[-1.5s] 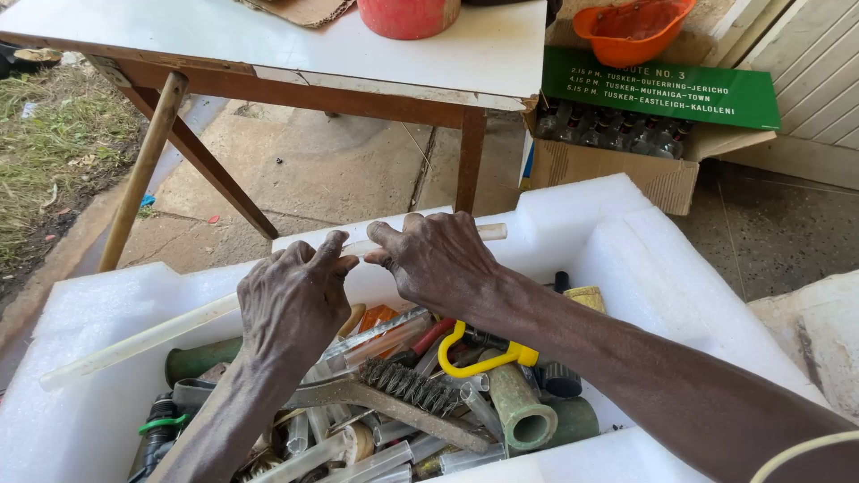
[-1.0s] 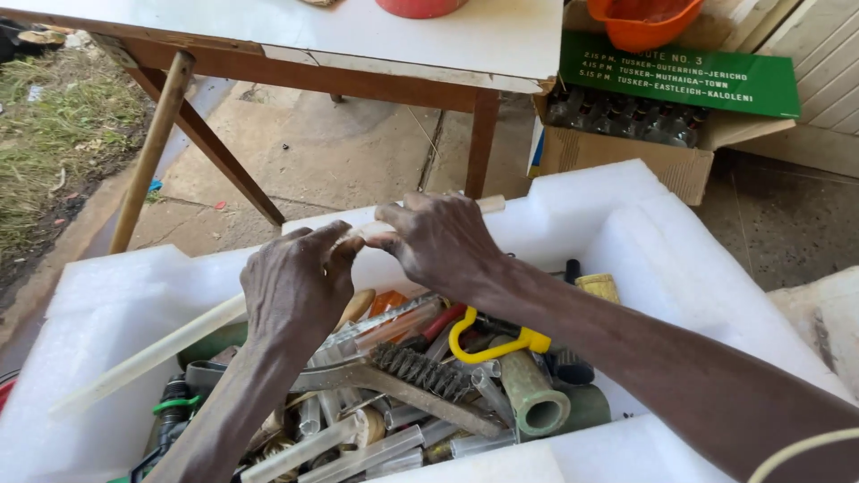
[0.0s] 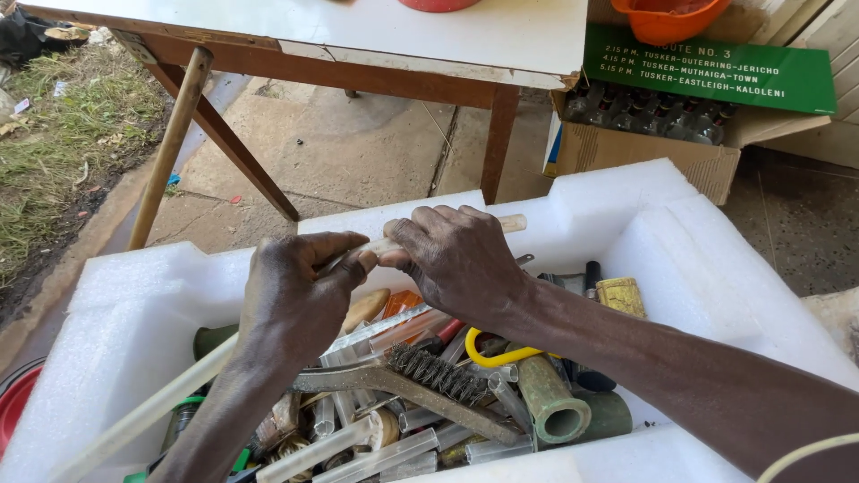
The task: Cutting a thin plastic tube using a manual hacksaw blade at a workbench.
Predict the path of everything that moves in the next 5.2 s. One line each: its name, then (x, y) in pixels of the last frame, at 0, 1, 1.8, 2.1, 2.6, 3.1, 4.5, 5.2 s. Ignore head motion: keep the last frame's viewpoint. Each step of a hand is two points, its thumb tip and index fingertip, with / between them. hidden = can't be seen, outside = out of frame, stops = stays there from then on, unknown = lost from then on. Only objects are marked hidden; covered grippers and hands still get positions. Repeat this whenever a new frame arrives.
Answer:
long translucent plastic tube: (275, 315) (237, 298) (315, 309) (317, 306) (318, 310) (312, 321) (304, 334) (320, 323)
metal hacksaw blade: (400, 319) (370, 315) (389, 237) (406, 241) (402, 245) (413, 251) (386, 246) (361, 249)
left hand: (366, 253)/(371, 237) (304, 265)/(320, 234) (380, 261)/(374, 254) (373, 255)/(364, 252) (377, 253)/(366, 254) (384, 254)/(373, 252) (370, 271)/(361, 248) (363, 276)/(359, 260)
right hand: (383, 256)/(396, 240) (464, 272)/(461, 289) (427, 257)/(409, 238) (454, 272)/(423, 242) (440, 271)/(423, 261) (452, 263)/(431, 267) (399, 263)/(395, 235) (418, 277)/(356, 231)

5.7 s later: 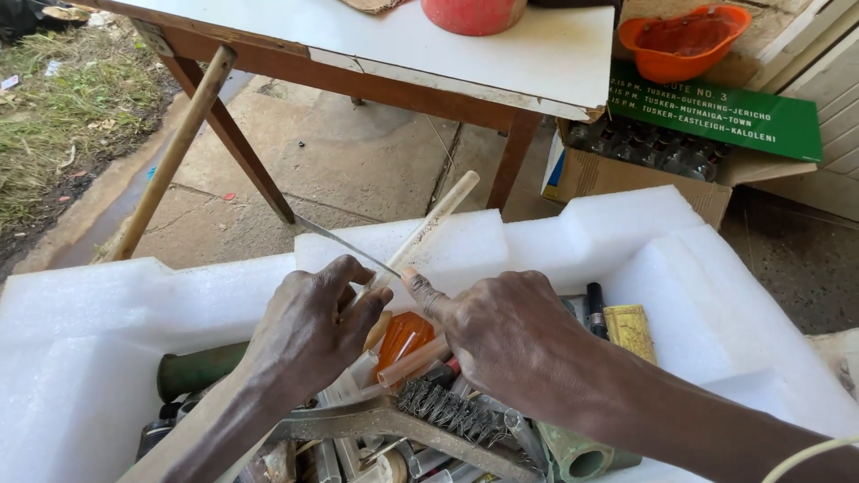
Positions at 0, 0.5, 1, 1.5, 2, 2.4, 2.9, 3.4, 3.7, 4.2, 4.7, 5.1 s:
long translucent plastic tube: (338, 335) (327, 318) (348, 332) (315, 319) (312, 325) (308, 319) (319, 326) (323, 316) (335, 301) (324, 312) (255, 290) (256, 321)
metal hacksaw blade: (400, 276) (412, 279) (384, 266) (359, 257) (392, 280) (395, 273) (385, 270) (386, 266) (394, 269) (380, 258) (486, 211) (427, 349)
left hand: (385, 291)/(370, 290) (375, 292)/(363, 283) (377, 310)/(387, 303) (358, 287)/(351, 278) (364, 289)/(355, 287) (352, 293)/(350, 275) (362, 295)/(363, 273) (371, 293)/(362, 275) (363, 294)/(360, 288) (369, 291)/(360, 265) (309, 272)/(303, 229) (347, 291)/(355, 255)
right hand: (472, 334)/(408, 268) (460, 310)/(405, 264) (448, 313)/(389, 261) (441, 295)/(360, 244) (458, 315)/(392, 267) (454, 306)/(414, 299) (435, 304)/(410, 296) (433, 290)/(383, 272) (452, 301)/(405, 287) (440, 295)/(381, 267) (476, 223)/(476, 247) (451, 255)/(443, 231)

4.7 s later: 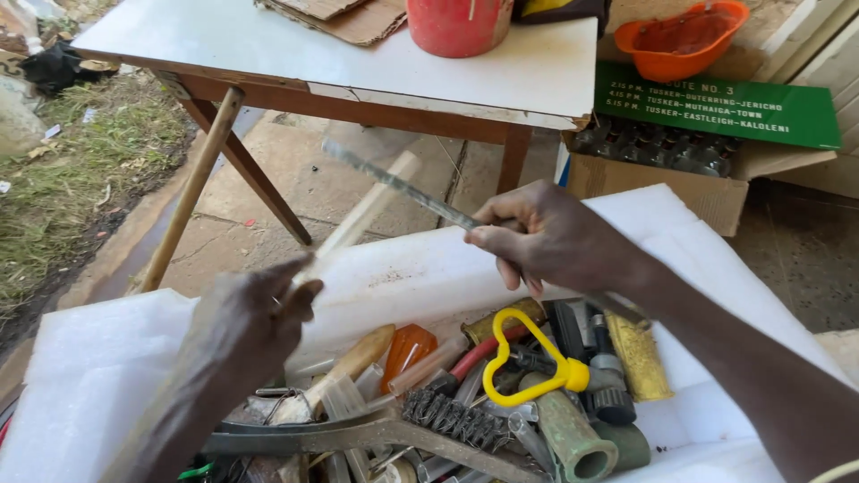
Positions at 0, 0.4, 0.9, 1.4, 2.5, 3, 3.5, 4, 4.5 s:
long translucent plastic tube: (268, 311) (268, 339) (293, 346) (286, 326) (303, 344) (326, 354) (322, 362) (323, 360) (266, 342)
metal hacksaw blade: (476, 225) (421, 359) (427, 352) (429, 352) (419, 351) (421, 353) (420, 360) (426, 358) (430, 352)
left hand: (317, 292)/(311, 253) (350, 307)/(357, 274) (382, 330)/(390, 299) (385, 308)/(359, 294) (385, 327)/(373, 323) (393, 346)/(364, 372) (388, 354)/(365, 379) (401, 347)/(400, 354) (348, 297)/(325, 332)
right hand: (467, 237)/(470, 260) (439, 269)/(433, 247) (415, 332)/(408, 288) (414, 304)/(447, 289) (413, 331)/(452, 305) (416, 342)/(467, 334) (411, 363)/(440, 350) (430, 354)/(429, 341) (472, 314)/(447, 311)

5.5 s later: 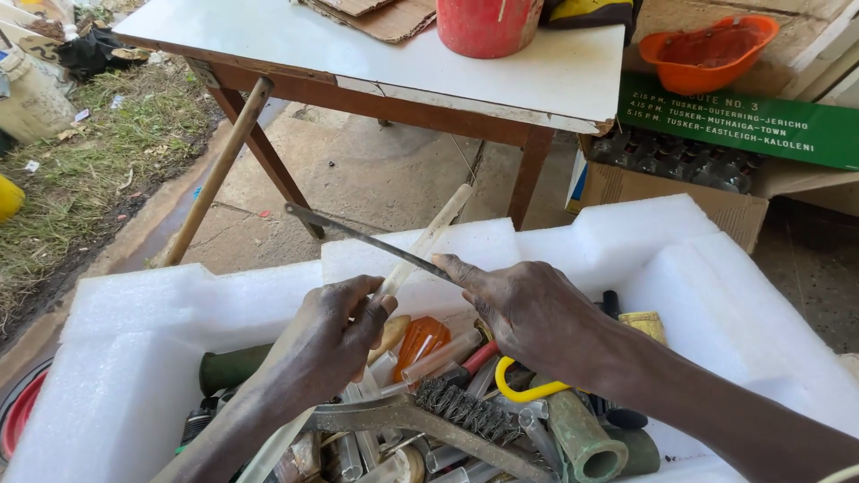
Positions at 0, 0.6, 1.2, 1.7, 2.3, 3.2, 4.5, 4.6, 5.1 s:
long translucent plastic tube: (346, 352) (380, 336) (263, 292) (334, 342) (342, 344) (349, 345) (360, 335) (348, 342) (309, 305)
metal hacksaw blade: (427, 266) (404, 249) (489, 272) (502, 348) stops
left hand: (391, 298)/(372, 329) (409, 308)/(404, 345) (288, 245)/(281, 200) (370, 315)/(404, 303) (374, 288)/(408, 320) (389, 337)/(387, 377) (392, 332)/(391, 353) (388, 337)/(417, 312) (358, 303)/(358, 264)
right hand: (496, 304)/(437, 252) (461, 301)/(414, 243) (468, 282)/(452, 253) (444, 292)/(443, 207) (416, 320)/(405, 319) (482, 237)/(514, 234) (501, 247)/(529, 261) (543, 259)/(494, 244) (481, 300)/(471, 249)

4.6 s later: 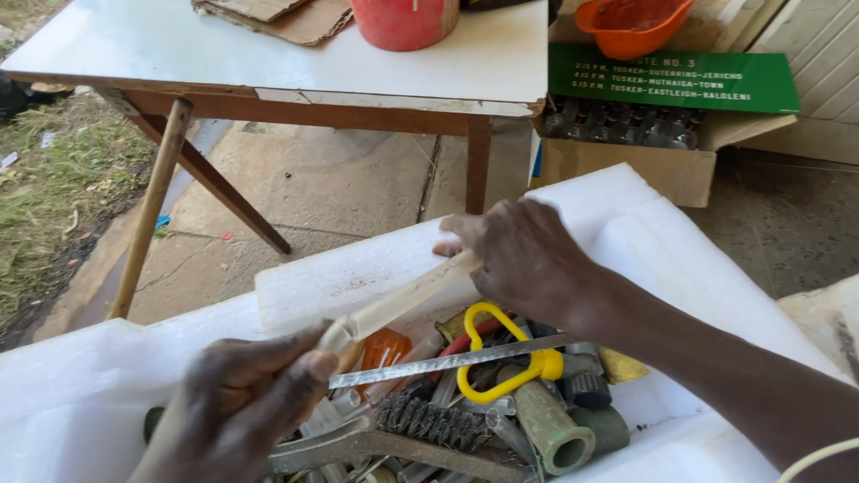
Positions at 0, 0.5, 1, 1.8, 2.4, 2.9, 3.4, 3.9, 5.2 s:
long translucent plastic tube: (295, 373) (246, 341) (246, 384) (250, 413) (189, 403) (208, 398) (182, 469) (198, 286) (288, 306)
metal hacksaw blade: (447, 361) (447, 361) (447, 361) (447, 361) (447, 361) (447, 361) (447, 361) (447, 361) (412, 379)
short translucent plastic tube piece: hidden hidden hidden hidden (446, 315) (436, 319) (425, 322) (411, 327) (411, 327)
left hand: (332, 364)/(364, 328) (295, 333)/(290, 291) (318, 351)/(327, 316) (318, 397)/(337, 349) (324, 356)/(346, 301) (329, 361)/(354, 304) (208, 442)/(202, 392) (82, 276)/(129, 274) (314, 299)/(310, 277)
right hand: (491, 250)/(441, 242) (436, 301)/(418, 251) (491, 266)/(434, 239) (446, 315)/(413, 308) (461, 341)/(445, 311) (396, 414)/(381, 393) (370, 393)/(327, 303) (393, 327)/(381, 321) (446, 367)/(421, 377)

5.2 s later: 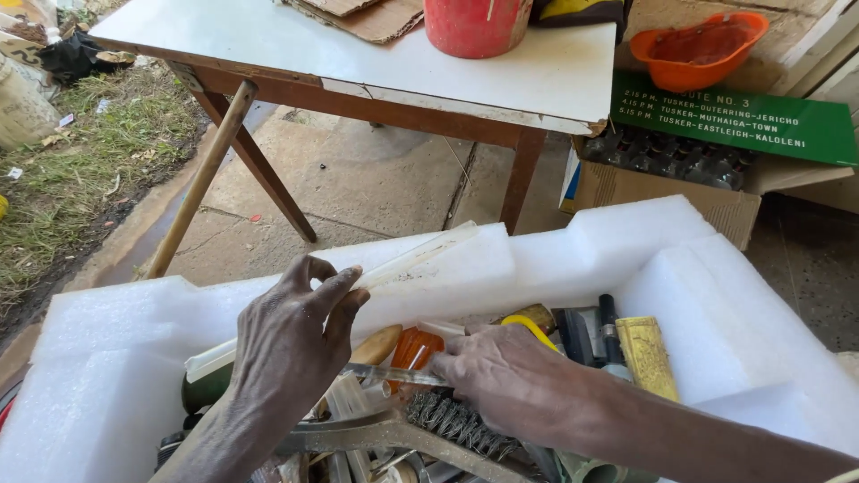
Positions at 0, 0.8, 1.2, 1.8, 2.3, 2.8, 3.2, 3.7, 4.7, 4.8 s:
long translucent plastic tube: (336, 293) (307, 291) (331, 314) (324, 331) (335, 329) (347, 326) (353, 328) (352, 332) stops
metal hacksaw blade: (450, 382) (453, 248) (451, 273) (423, 277) (411, 282) (390, 263) (392, 265) (413, 283) (426, 299) (436, 306)
left hand: (362, 289)/(359, 267) (329, 295)/(322, 274) (376, 295)/(371, 272) (384, 303)/(386, 288) (380, 293)/(382, 283) (404, 289)/(400, 308) (403, 290)/(391, 305) (407, 289)/(390, 314) (402, 291)/(404, 285) (407, 288)/(404, 306)
right hand: (479, 375)/(452, 382) (479, 276)/(455, 281) (472, 287)/(472, 287) (455, 298)/(435, 269) (498, 343)/(424, 277) (461, 294)/(413, 248) (458, 295)/(413, 250) (480, 336)/(434, 278) (488, 343)/(442, 287) (503, 354)/(458, 294)

